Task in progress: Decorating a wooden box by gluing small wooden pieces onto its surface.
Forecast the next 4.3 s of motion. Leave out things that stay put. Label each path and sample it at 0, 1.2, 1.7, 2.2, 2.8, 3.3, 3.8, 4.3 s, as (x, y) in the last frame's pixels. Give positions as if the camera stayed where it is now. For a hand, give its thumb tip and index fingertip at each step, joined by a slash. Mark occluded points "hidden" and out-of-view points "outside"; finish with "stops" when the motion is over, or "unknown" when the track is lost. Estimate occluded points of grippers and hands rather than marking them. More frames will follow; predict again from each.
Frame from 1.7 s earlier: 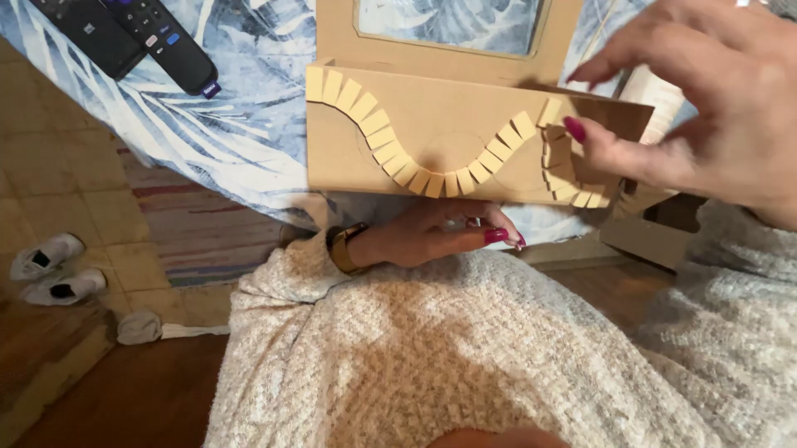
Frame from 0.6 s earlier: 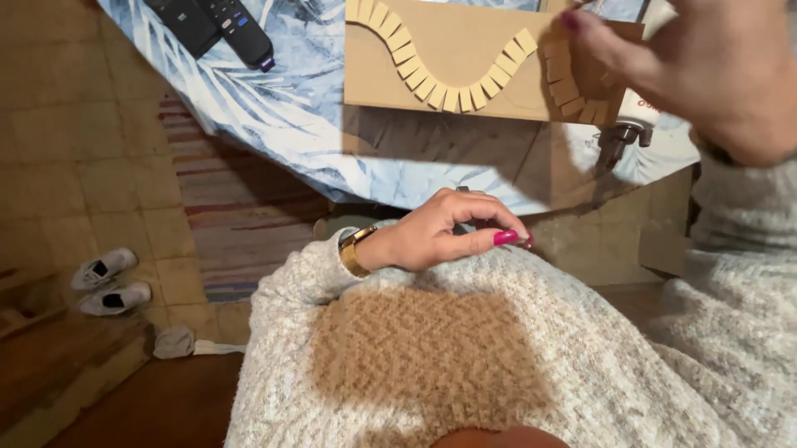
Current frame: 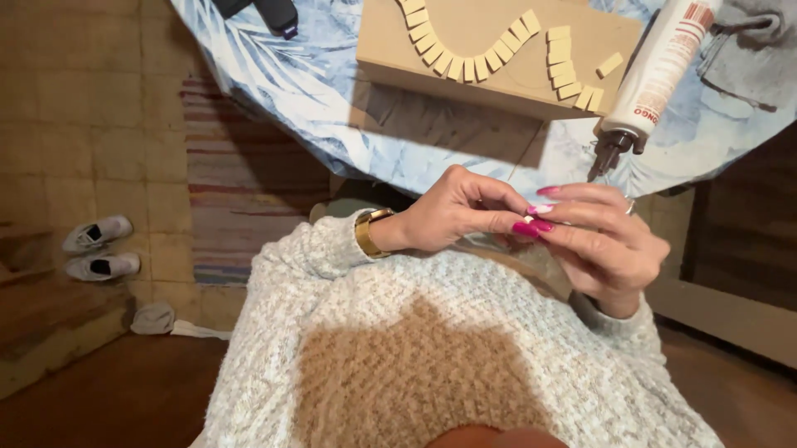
white glue bottle with brown nozzle: (660, 68) (693, 104) (653, 111) (649, 107) (648, 114) (714, 28) (650, 56) (650, 56)
small pale wooden tile: (529, 219) (472, 143) (467, 130) (471, 132) (471, 138) (480, 163) (539, 161) (559, 174)
left hand: (518, 223)/(535, 219) (470, 156)/(458, 131) (467, 141)/(455, 117) (468, 140)/(457, 121) (471, 146)/(457, 134) (477, 168)/(464, 157) (511, 159)/(522, 162) (539, 184)/(551, 179)
right hand: (544, 227)/(560, 207) (760, 128)/(741, 55) (710, 169)/(713, 61) (688, 145)/(710, 83) (698, 159)/(723, 83) (717, 29)/(716, 24) (637, 131)/(661, 111) (556, 176)/(580, 162)

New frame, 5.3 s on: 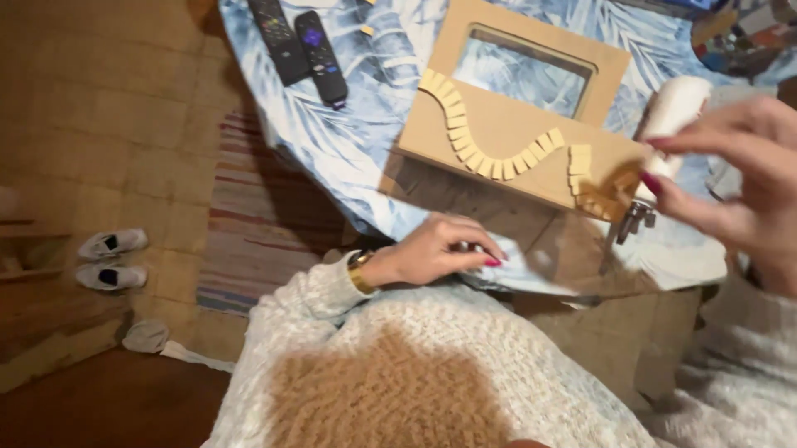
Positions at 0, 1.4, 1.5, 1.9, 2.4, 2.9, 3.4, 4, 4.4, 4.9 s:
left hand: (487, 264)/(498, 255) (463, 255)/(467, 253) (463, 254)/(467, 253) (464, 255)/(468, 253) (465, 253)/(464, 253) (465, 255)/(462, 254) (466, 254)/(463, 255) (463, 255)/(462, 254) (461, 258)/(465, 256) (457, 256)/(465, 257)
right hand: (649, 178)/(662, 138) (582, 152)/(571, 114) (578, 149)/(570, 114) (577, 146)/(567, 125) (584, 170)/(580, 141) (573, 158)/(570, 130) (571, 159)/(571, 132) (570, 159)/(572, 132) (600, 158)/(601, 128) (585, 195)/(576, 171)

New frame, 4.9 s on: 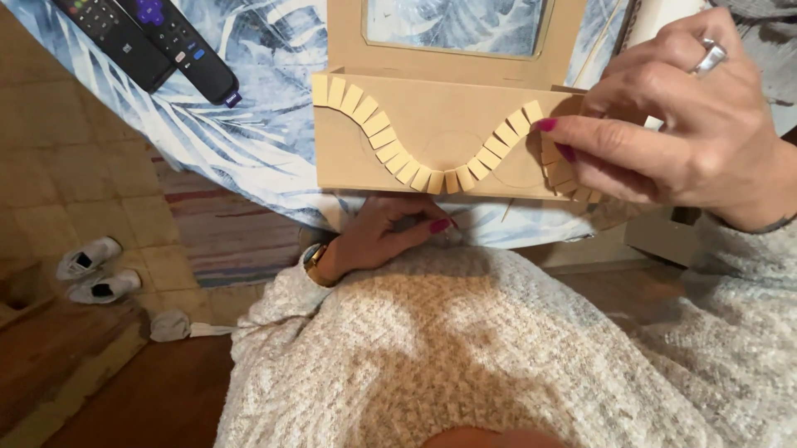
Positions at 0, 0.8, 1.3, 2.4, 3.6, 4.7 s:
wooden box with windowed lid: (467, 117) (467, 117) (467, 117) (467, 117) (479, 97) (467, 81)
small pale wooden tile: (533, 112) (534, 116) (517, 121) stops
thin wooden skewer: (507, 209) (507, 209) (507, 209) hidden (760, 236) (655, 265)
left hand: (435, 229)/(444, 227) (432, 227)/(443, 226) (433, 228)/(444, 224) (418, 243)/(423, 238) (418, 173)/(344, 129) (341, 81)/(303, 6)
right hand: (571, 153)/(558, 129) (570, 154)/(559, 125) (603, 123)/(605, 82) (554, 129)/(581, 114) (727, 100)/(738, 45) (610, 152)/(602, 111)

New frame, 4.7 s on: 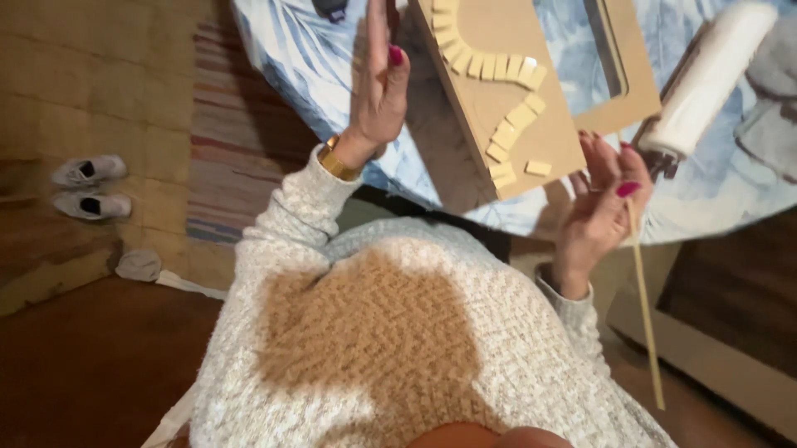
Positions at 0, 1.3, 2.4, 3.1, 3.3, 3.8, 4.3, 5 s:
wooden box with windowed lid: (517, 81) (515, 68) (508, 137) (474, 119) stops
thin wooden skewer: (645, 299) (661, 83) (645, 133) (657, 116) (641, 125) (621, 135) (605, 151) (596, 156)
left hand: (400, 60)/outside (375, 152)/(364, 74) (360, 176)/(381, 134) (443, 163)/(448, 96) (468, 153)/(467, 99) (452, 149)/(471, 80) (360, 12)/(390, 30) (432, 142)/(444, 101)
right hand: (624, 186)/(622, 151) (642, 46)/(609, 51) (641, 108)/(603, 108) (696, 114)/(656, 103) (628, 118)/(602, 111) (554, 117)/(548, 119) (568, 138)/(559, 139) (533, 133)/(532, 133)

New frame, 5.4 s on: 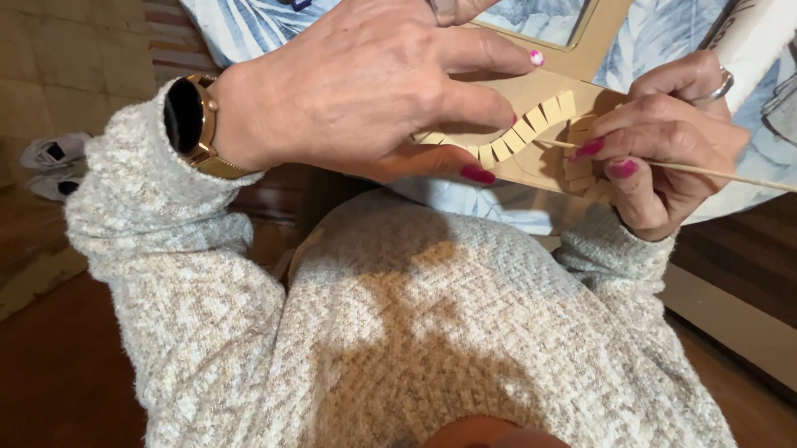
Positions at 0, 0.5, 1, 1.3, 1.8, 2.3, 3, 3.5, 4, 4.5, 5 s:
thin wooden skewer: (674, 167) (679, 166) (678, 166) (680, 167) (688, 164) (687, 163) (688, 164) (685, 164) (685, 166) (690, 167) (694, 169)
left hand: (473, 175)/(505, 118) (476, 184)/(500, 120) (478, 190)/(497, 127) (473, 185)/(505, 119) (474, 187)/(523, 109) (472, 189)/(519, 108) (461, 184)/(515, 111) (463, 186)/(515, 109) (460, 184)/(516, 113) (469, 178)/(529, 91) (484, 195)/(531, 97)
right hand: (604, 157)/(595, 145) (604, 157)/(597, 141) (608, 152)/(601, 140) (612, 154)/(603, 139) (620, 146)/(608, 137) (615, 146)/(608, 138) (613, 144)/(608, 137) (613, 142)/(605, 135) (610, 141)/(604, 134) (635, 154)/(616, 142) (624, 147)/(612, 137)

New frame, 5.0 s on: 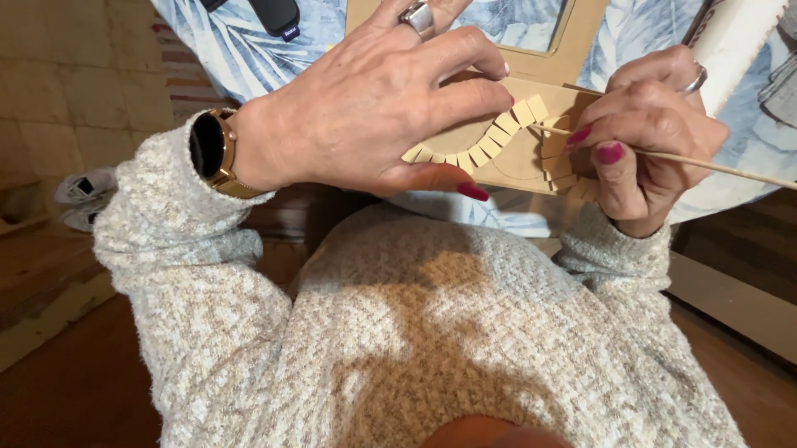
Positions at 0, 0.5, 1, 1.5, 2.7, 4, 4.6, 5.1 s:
thin wooden skewer: (667, 157) (668, 158) (668, 157) (669, 158) (668, 162) (681, 167) stops
left hand: (467, 195)/(502, 99) (459, 196)/(510, 101) (459, 196)/(505, 101) (456, 190)/(494, 100) (452, 179)/(504, 102) (480, 203)/(517, 99) stops
right hand: (596, 140)/(589, 132) (595, 141)/(586, 134) (597, 140)/(588, 132) (590, 139)/(585, 132) (590, 140)/(586, 133) (614, 145)/(599, 139) stops

